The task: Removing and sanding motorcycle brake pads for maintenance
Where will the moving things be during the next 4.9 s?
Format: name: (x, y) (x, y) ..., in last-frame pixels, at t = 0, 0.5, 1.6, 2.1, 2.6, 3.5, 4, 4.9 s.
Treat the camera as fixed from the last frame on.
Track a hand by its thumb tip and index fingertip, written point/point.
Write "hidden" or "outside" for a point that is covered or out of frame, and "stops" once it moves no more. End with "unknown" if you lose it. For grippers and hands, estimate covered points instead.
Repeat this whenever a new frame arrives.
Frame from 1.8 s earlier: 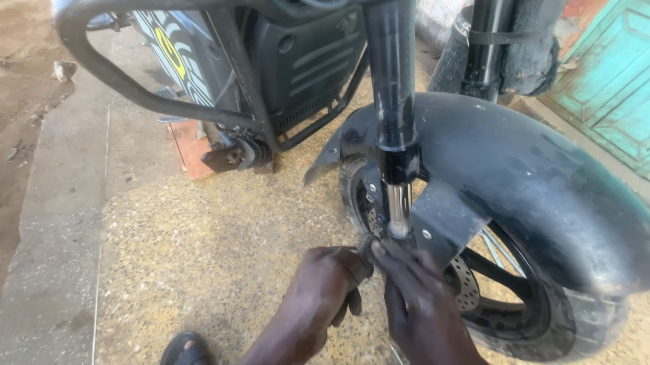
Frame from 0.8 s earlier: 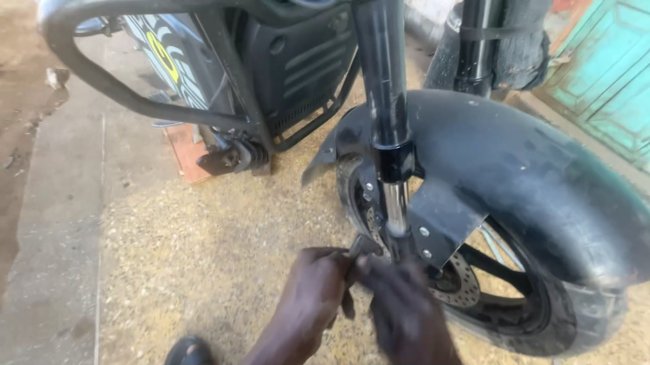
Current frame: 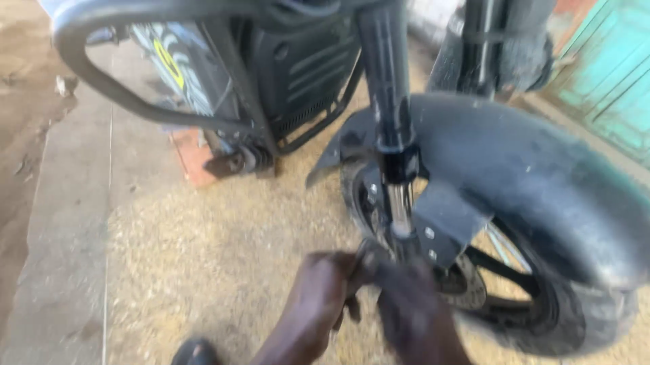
dark curved brake pad: (363, 260) (361, 245) (361, 267) (330, 287) (339, 348) stops
folded reddish sandpaper strip: hidden hidden hidden hidden hidden (368, 304) (340, 302) hidden
left hand: (355, 263)/(372, 290) (344, 274)/(356, 275) (356, 279)/(373, 284) (338, 275)/(317, 313) (320, 306)/(320, 313) (388, 203)/(398, 201) (369, 183)/(379, 202) (283, 186)/(300, 205)
right hand: (388, 288)/(366, 262) (375, 316)/(341, 287) (400, 291)/(372, 251) unknown

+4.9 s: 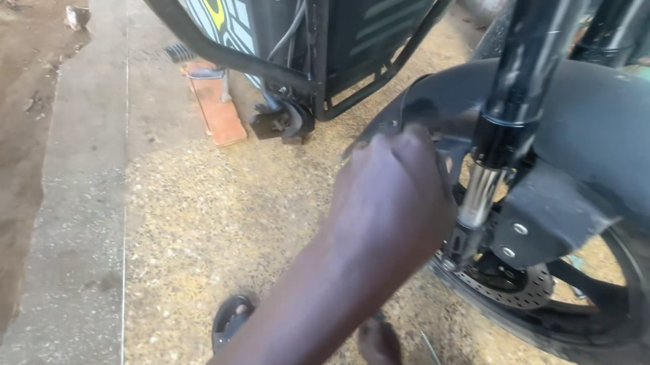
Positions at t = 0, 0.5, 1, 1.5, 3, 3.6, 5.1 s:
dark curved brake pad: hidden hidden (466, 331) (522, 291) (549, 283) (533, 271) (484, 290)
folded reddish sandpaper strip: hidden hidden hidden outside (631, 284) hidden hidden
left hand: (409, 168)/(429, 194) (388, 181)/(390, 218) (547, 203)/(465, 250) (545, 231)/(570, 266) (572, 309)/(564, 272) (571, 311)/(575, 260) (491, 333)/(518, 311)

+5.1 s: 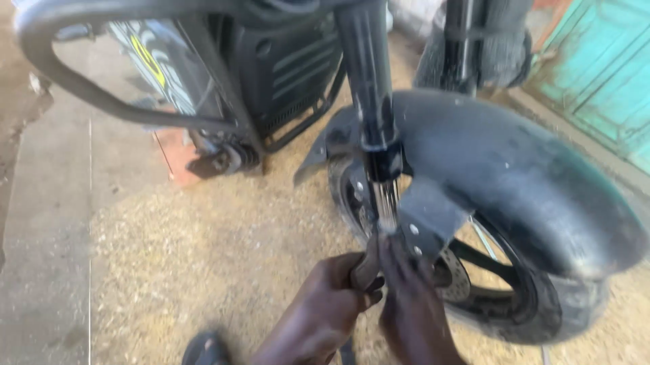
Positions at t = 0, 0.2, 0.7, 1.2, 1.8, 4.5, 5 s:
dark curved brake pad: (366, 268) (358, 267) (358, 263) (358, 262) (362, 257) hidden (384, 270)
left hand: (373, 300)/(389, 280) (368, 297)/(389, 268) (354, 300)/(386, 274) (363, 298)/(395, 260) (371, 291)/(384, 275) unknown
right hand: (400, 297)/(383, 241) (363, 309)/(374, 260) (373, 300)/(362, 263) (376, 294)/(374, 250) (361, 304)/(363, 263) unknown

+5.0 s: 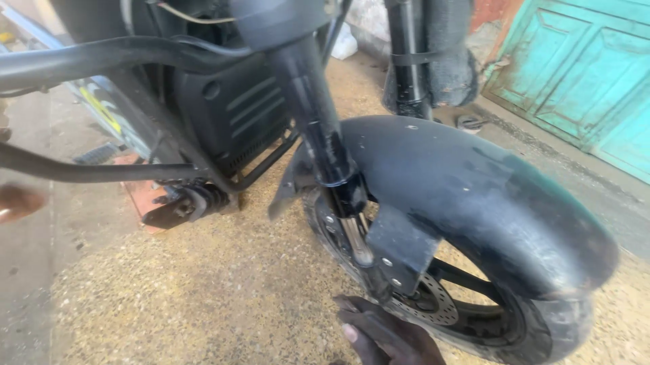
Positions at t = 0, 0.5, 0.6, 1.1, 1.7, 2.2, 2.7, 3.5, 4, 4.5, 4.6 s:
dark curved brake pad: (355, 318) (368, 322) (363, 322) (354, 309) (344, 299) (350, 311) (341, 307) (343, 307) (341, 310) (338, 310) (343, 316)
right hand: (350, 325)/(337, 316) (368, 329)/(356, 284) (381, 344)/(355, 285) (389, 319)/(368, 262) (384, 333)/(353, 283) (384, 332)/(360, 276) (386, 340)/(357, 280) (391, 339)/(358, 278) (387, 341)/(352, 287) (374, 353)/(345, 294) (386, 341)/(353, 281)

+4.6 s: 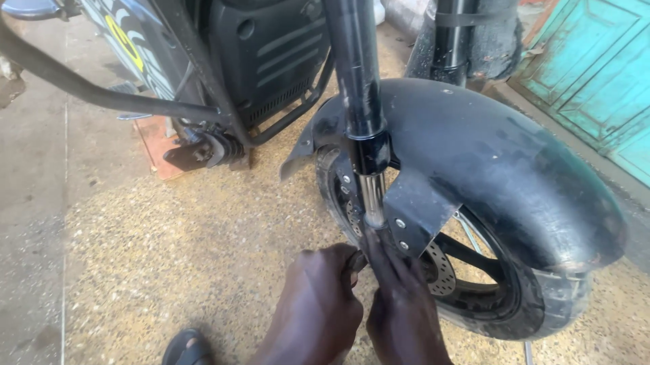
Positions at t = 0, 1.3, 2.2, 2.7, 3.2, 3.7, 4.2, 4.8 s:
left hand: (334, 293)/(343, 295) (328, 287)/(358, 270) (330, 277)/(353, 264) (348, 263)/(360, 278) (345, 238)/(357, 273) (343, 234)/(337, 272) (339, 235)/(339, 271) (339, 238)/(349, 277)
right hand: (391, 291)/(368, 232) (385, 298)/(373, 238) (388, 292)/(378, 241) (379, 262)/(362, 261) (379, 279)/(378, 221) (379, 286)/(364, 239) (383, 293)/(361, 248) (383, 294)/(365, 249)

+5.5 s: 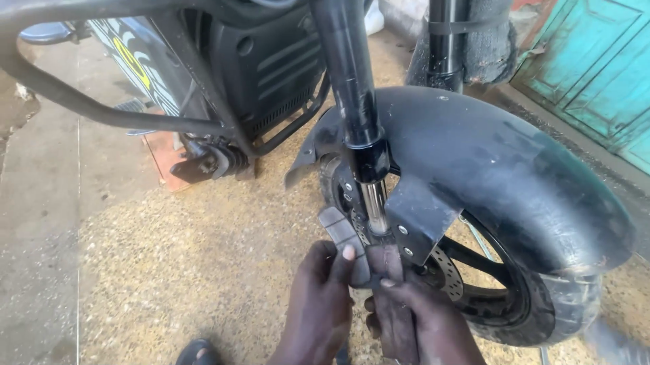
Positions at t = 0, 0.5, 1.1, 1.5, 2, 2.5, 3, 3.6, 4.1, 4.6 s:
dark curved brake pad: (346, 246) (361, 257) (361, 256) (365, 252) (363, 253) (363, 246) (355, 266) (365, 263) (368, 262) (372, 279)
folded reddish sandpaper strip: (392, 299) (424, 270) (415, 259) (396, 269) (390, 274) (402, 267) (414, 259) (406, 252) (400, 261) (400, 264)
left hand: (351, 248)/(359, 259) (362, 256)/(354, 253) (368, 264)/(377, 275) (370, 261)/(391, 257) (375, 268)/(391, 244) (378, 264)/(389, 235) (341, 255)/(376, 249) (373, 264)/(376, 286) (373, 270)/(381, 288) (373, 281)/(368, 300)
right hand: (375, 294)/(370, 252) (400, 275)/(390, 248) (408, 264)/(404, 222) (385, 271)/(384, 234) (385, 273)/(377, 239) (375, 280)/(373, 244) (400, 258)/(399, 226) (400, 256)/(390, 238) (394, 260)/(386, 238) (392, 261)/(381, 244)

